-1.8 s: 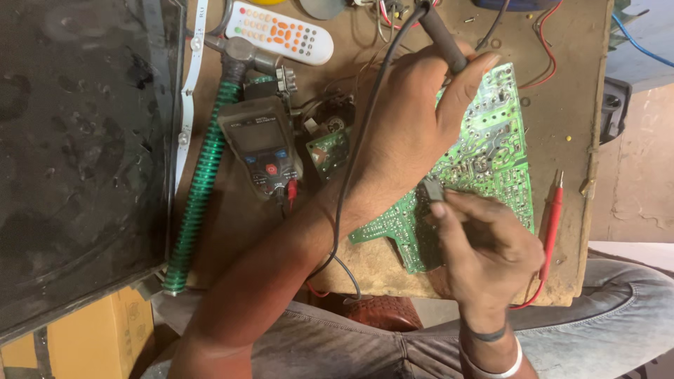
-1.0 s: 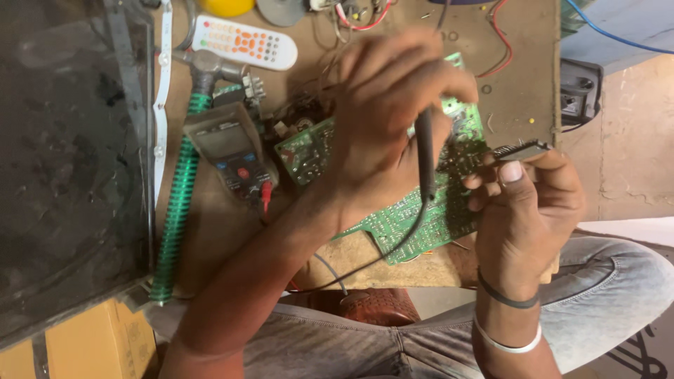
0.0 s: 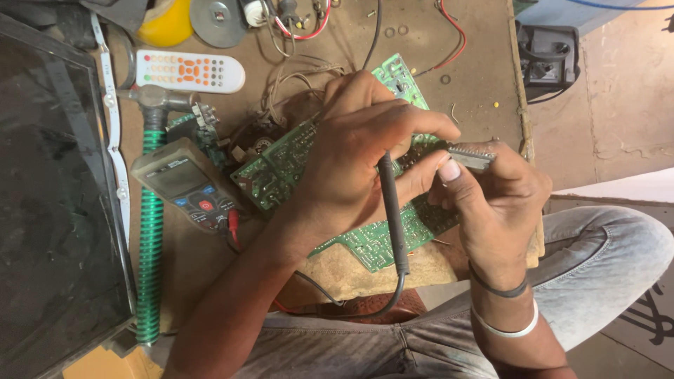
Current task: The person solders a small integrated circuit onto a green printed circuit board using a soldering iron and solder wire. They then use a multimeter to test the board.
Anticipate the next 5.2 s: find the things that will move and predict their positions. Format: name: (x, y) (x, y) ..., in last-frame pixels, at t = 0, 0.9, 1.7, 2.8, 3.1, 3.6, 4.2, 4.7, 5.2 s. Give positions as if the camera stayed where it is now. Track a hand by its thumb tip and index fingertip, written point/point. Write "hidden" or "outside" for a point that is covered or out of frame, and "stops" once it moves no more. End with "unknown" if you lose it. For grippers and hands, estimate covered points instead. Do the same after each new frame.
black soldering iron: (389, 189) (398, 197) (405, 208) (388, 204) (395, 202) (388, 190) (381, 173) (274, 139) (269, 138)
black integrated circuit chip: (470, 158) (462, 166) (467, 167) (458, 181) (462, 183) (467, 164) (470, 122) (411, 163) (380, 170)
left hand: (446, 168)/(445, 136) (445, 170)/(442, 154) (434, 178)/(445, 168) (428, 199)/(425, 177) (430, 200)/(425, 181) (416, 198)/(409, 170) (408, 171)/(391, 147) (259, 76)/(298, 62) (263, 79)/(293, 44)
right hand: (444, 162)/(445, 163) (441, 172)/(443, 169) (442, 176)/(444, 175) (453, 200)/(453, 201) (459, 204)/(454, 202) (469, 187)/(465, 189) (471, 145)/(474, 129) (404, 165)/(417, 156) (383, 181)/(386, 153)

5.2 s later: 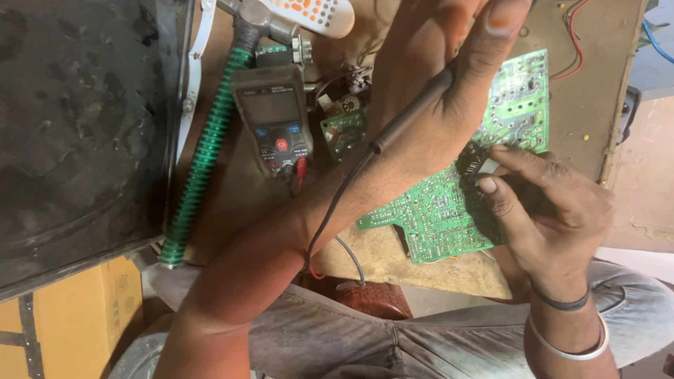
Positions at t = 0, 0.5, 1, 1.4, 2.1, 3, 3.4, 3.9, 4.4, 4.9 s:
black soldering iron: (432, 93) (444, 94) (439, 94) (441, 93) (441, 98) (475, 105) (468, 112) (511, 143) (507, 152) (507, 162)
black integrated circuit chip: (487, 167) (489, 169) (452, 177) (450, 176) (449, 176) (601, 111) (583, 113) (582, 138) (608, 138) (598, 144)
left hand: (500, 22)/outside (506, 32)/(509, 14) (513, 23)/(493, 39) (510, 27)/(479, 58) (510, 32)/(488, 61) (592, 28)/(537, 59) (578, 35)/(520, 74) (608, 131)/(601, 108) (603, 150)/(607, 124) (599, 148)/(610, 119)
right hand: (484, 179)/(504, 153) (478, 184)/(508, 140) (446, 189)/(460, 155) (447, 184)/(456, 154) (449, 183)/(462, 153) (580, 129)/(634, 96) (568, 130)/(612, 96) (565, 162)/(623, 107) (579, 163)/(660, 129) (565, 164)/(649, 136)

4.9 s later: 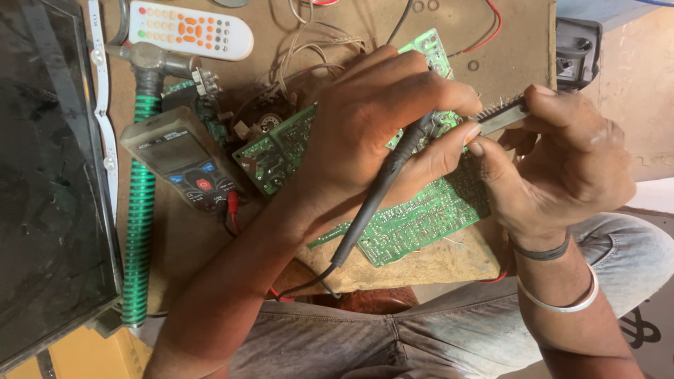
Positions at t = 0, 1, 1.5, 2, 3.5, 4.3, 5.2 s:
black soldering iron: (392, 166) (382, 146) (389, 155) (391, 162) (385, 162) (381, 151) (379, 165)
black integrated circuit chip: (502, 117) (500, 128) (527, 109) (518, 118) (494, 133) (492, 155) (474, 135)
left hand: (477, 132)/(468, 107) (468, 135)/(454, 134) (476, 137)/(466, 114) (488, 154)/(475, 116) (476, 137)/(472, 127) (477, 161)/(487, 150) (461, 148)/(458, 119)
right hand: (479, 142)/(544, 100) (484, 148)/(534, 108) (498, 137)/(556, 98) (495, 144)/(551, 101) (497, 159)/(485, 139) (490, 172)/(483, 169) (466, 148)/(475, 149)

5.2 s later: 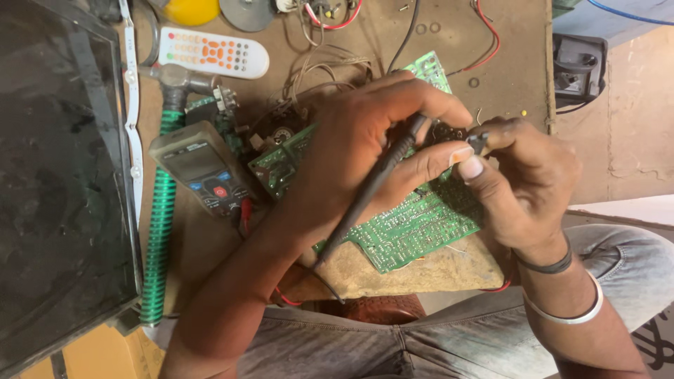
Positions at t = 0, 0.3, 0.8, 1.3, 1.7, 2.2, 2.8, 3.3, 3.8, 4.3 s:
black soldering iron: (385, 166) (402, 181) (408, 187) (405, 183) (405, 181) (370, 131) (374, 122) (355, 122) (372, 122) (363, 118)
black integrated circuit chip: (477, 141) (490, 138) (484, 137) (480, 130) (482, 129) (526, 88) (459, 111) (465, 110) stops
left hand: (462, 151)/(459, 124) (462, 146)/(458, 131) (457, 138)/(453, 132) (445, 128)/(436, 137) (454, 129)/(439, 133) (419, 83)/(408, 70) (435, 71)/(418, 67) (414, 73)/(398, 69) (407, 84)/(416, 73) (412, 81)/(418, 72)
right hand: (469, 153)/(478, 155) (489, 151)/(485, 154) (484, 144)/(481, 150) (481, 138)/(477, 149) (483, 139)/(480, 143) (514, 112)/(531, 91) (474, 133)/(473, 103) (481, 136)/(475, 107) (478, 133)/(481, 103) (481, 135)/(474, 106)

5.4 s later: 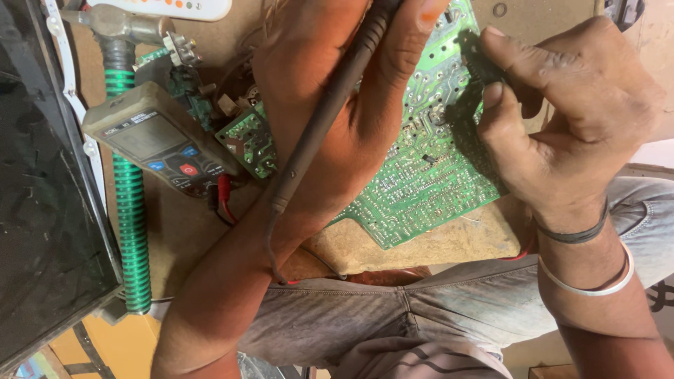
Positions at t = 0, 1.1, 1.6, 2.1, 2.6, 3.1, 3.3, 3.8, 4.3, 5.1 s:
black soldering iron: (343, 82) (343, 79) (343, 79) (343, 84) (339, 85) (339, 86) (338, 88) (335, 78) (428, 124) (430, 127)
black integrated circuit chip: (483, 63) (486, 59) (488, 58) (489, 59) (471, 68) (477, 67) (475, 67) (497, 57) (551, 48) (542, 49)
left hand: (407, 23)/(420, 5) (399, 26)/(415, 9) (413, 15)/(411, 1) (416, 22)/(418, 7) (408, 36)/(413, 6) (417, 37)/(420, 15) (417, 35)/(423, 14) (434, 20)/(412, 36) (494, 82)/(527, 35) (473, 73)/(530, 20)
right hand: (502, 92)/(502, 55) (508, 89)/(503, 54) (508, 85)/(505, 60) (511, 87)/(506, 59) (494, 88)/(489, 74) (502, 95)/(498, 71) (500, 92)/(497, 71) (513, 86)/(526, 56) (566, 74)/(572, 53) (564, 70)/(573, 55)

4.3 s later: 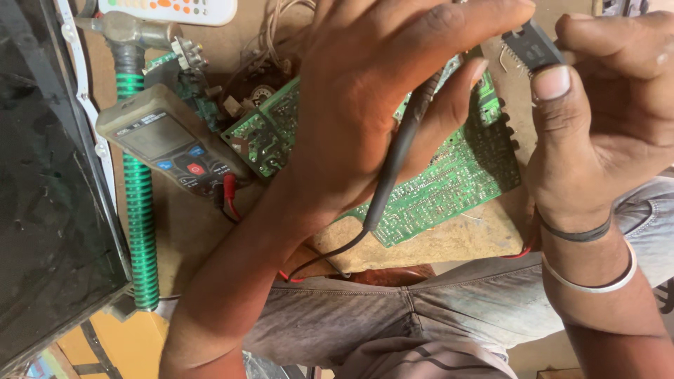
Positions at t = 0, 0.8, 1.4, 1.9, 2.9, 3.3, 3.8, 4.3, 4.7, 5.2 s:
black soldering iron: (413, 118) (416, 121) (415, 122) (416, 137) (413, 186) (407, 201) (412, 185) (392, 213) stops
black integrated circuit chip: (532, 46) (524, 47) (525, 44) (517, 56) (531, 76) (526, 80) (532, 71) (528, 83) (536, 79) (537, 86)
left hand: (473, 77)/(497, 32) (455, 70)/(499, 18) (453, 84)/(496, 19) (457, 87)/(485, 26) (459, 91)/(495, 47) (460, 92)/(488, 54) (455, 92)/(486, 62) (459, 91)/(478, 78) (458, 98)/(484, 79) (454, 94)/(488, 66)
right hand: (547, 70)/(552, 51) (545, 66)/(553, 53) (548, 63)/(556, 50) (554, 65)/(543, 52) (524, 99)/(535, 63) (530, 96)/(520, 70) (531, 94)/(533, 63) (526, 108)/(530, 73) (529, 110)/(542, 68) (514, 124)/(556, 64)

